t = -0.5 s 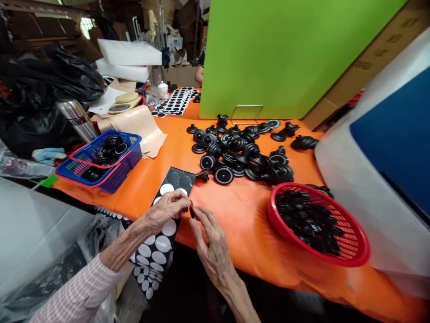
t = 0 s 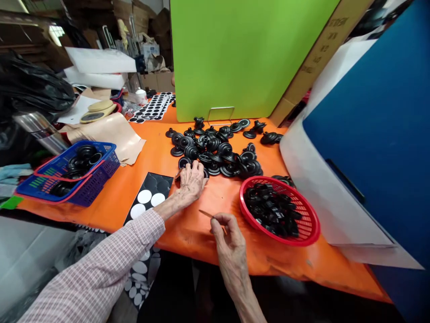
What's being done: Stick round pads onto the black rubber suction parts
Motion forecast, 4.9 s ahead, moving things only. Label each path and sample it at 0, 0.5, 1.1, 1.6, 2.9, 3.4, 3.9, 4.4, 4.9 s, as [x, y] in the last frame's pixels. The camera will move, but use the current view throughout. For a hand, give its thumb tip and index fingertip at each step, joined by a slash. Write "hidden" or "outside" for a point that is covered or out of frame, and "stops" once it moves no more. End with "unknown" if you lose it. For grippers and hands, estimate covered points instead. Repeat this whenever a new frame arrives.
round black pad: [206, 214] [204, 236] [207, 229] [209, 239] [189, 228] [188, 229] [183, 230] [175, 229] [154, 221]
black rubber suction part: [202, 175] [189, 193] [198, 201] [195, 185] stops
black rubber suction part: hidden hidden hidden hidden [186, 229] [186, 229] [183, 230] [175, 229] [154, 221]
left hand: [205, 177]/[204, 169] [188, 197]/[193, 192] [199, 201]/[197, 197] [204, 166]/[200, 158] [185, 236]/[188, 215] [185, 235]/[188, 216] [182, 230]/[182, 219] [170, 229]/[173, 215] [153, 226]/[157, 209]
right hand: [215, 219]/[213, 221] [214, 240]/[208, 229] [216, 227]/[217, 233] [219, 236]/[218, 243] [199, 229]/[197, 232] [196, 228]/[196, 233] [194, 230]/[193, 235] [182, 228]/[184, 224] [163, 221]/[164, 230]

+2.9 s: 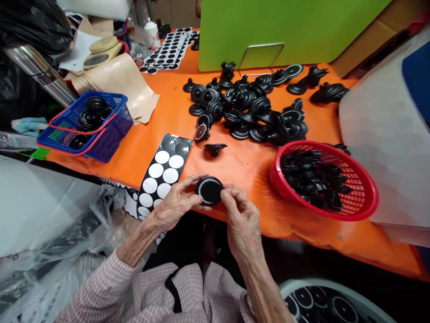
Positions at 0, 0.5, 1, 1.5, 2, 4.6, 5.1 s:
round black pad: [211, 190] [210, 191] [204, 191] [196, 189] [174, 180] hidden hidden
black rubber suction part: [215, 149] [215, 149] [215, 149] [215, 149] [215, 149] [205, 174] [207, 177]
black rubber suction part: [209, 190] [209, 191] [204, 191] [196, 189] [174, 180] hidden hidden
left hand: [209, 197]/[210, 177] [209, 195]/[210, 178] [205, 191]/[204, 180] [192, 189]/[194, 176] [174, 184]/[176, 169] [213, 182]/[212, 167] [214, 186]/[206, 171]
right hand: [223, 191]/[219, 195] [220, 191]/[219, 195] [218, 192]/[215, 197] [204, 189]/[205, 186] [184, 180]/[184, 189] [244, 189]/[247, 201] [245, 190]/[245, 187]

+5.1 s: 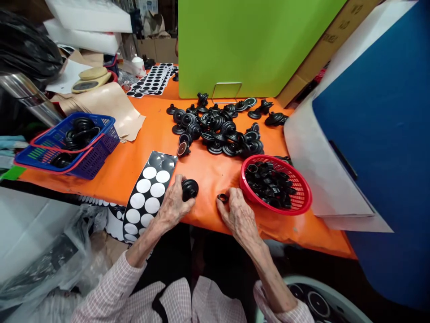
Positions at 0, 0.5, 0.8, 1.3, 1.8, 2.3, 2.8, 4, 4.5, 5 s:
black rubber suction part: [189, 188] [195, 197] [194, 196] [194, 197] [200, 181] [192, 174] stops
black rubber suction part: [183, 149] [183, 149] [183, 149] [183, 149] [183, 149] [184, 149] [181, 191] [191, 199] [189, 196] [184, 196]
small black ring nut: [222, 198] [207, 199] [203, 201] hidden hidden hidden hidden hidden hidden hidden
small black plastic clip: hidden hidden hidden hidden hidden hidden [213, 199] [201, 206] [193, 204] [185, 204]
left hand: [195, 196]/[189, 183] [200, 206]/[194, 187] [198, 206]/[196, 186] [198, 204]/[197, 192] [207, 182]/[200, 173] [187, 149]/[184, 147] [178, 180]/[181, 185] [201, 204]/[198, 196] [191, 205]/[190, 192] [183, 204]/[181, 192]
right hand: [222, 197]/[221, 195] [205, 204]/[205, 194] [202, 206]/[200, 196] [199, 205]/[201, 197] [249, 184]/[243, 177] [253, 171]/[250, 172] [215, 193]/[214, 202] [201, 210]/[199, 195] [193, 205]/[199, 192] [186, 206]/[192, 193]

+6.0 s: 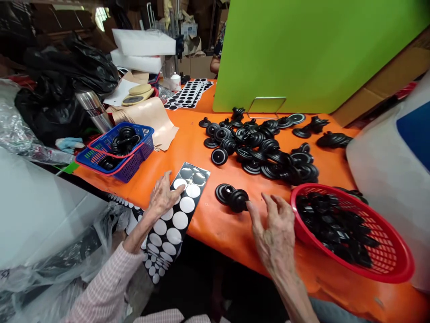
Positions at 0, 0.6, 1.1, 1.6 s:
left hand: [187, 185]/[176, 175] [189, 183]/[193, 182] [189, 189]/[188, 193] [185, 189]/[189, 181]
right hand: [247, 204]/[252, 195] [192, 183]/[192, 172] [204, 181]/[197, 181] [189, 200]/[187, 183]

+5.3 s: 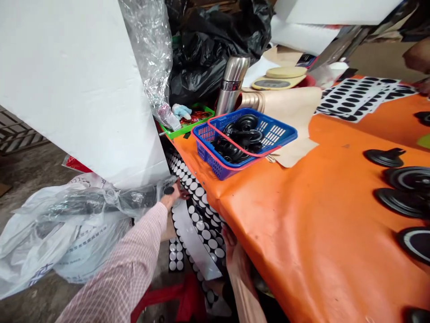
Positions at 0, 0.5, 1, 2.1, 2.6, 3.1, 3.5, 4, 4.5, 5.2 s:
round black pad: [169, 190] [189, 232] outside outside outside outside outside outside outside outside

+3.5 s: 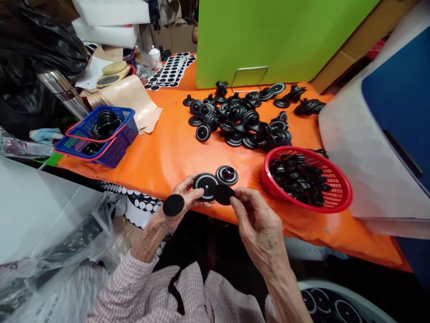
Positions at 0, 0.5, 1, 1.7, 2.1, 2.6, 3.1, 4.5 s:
black rubber suction part: [227, 175] [227, 175] [227, 175] [227, 175] [227, 175] [227, 175] [227, 175] [214, 191]
black rubber suction part: [206, 187] [209, 192] [211, 196] [209, 196] [206, 197] [205, 191] [195, 162] [177, 162]
round black pad: [173, 205] [172, 213] [172, 216] [175, 216] [175, 216] [185, 215] [205, 203] [216, 191]
round black pad: [224, 194] [217, 202] [213, 197] [210, 196] [207, 196] [205, 190] [199, 159] [174, 162]
left hand: [208, 189]/[208, 178] [209, 200]/[209, 181] [211, 205]/[212, 183] [209, 197]/[210, 186] [208, 196]/[206, 187] [206, 195]/[205, 184] [197, 158]/[189, 151] [215, 200]/[221, 182]
right hand: [232, 199]/[231, 197] [228, 197]/[228, 201] [225, 195]/[220, 200] [221, 197]/[219, 202] [218, 198]/[217, 202] [206, 203]/[203, 187] [217, 207]/[208, 207] [228, 190]/[224, 195]

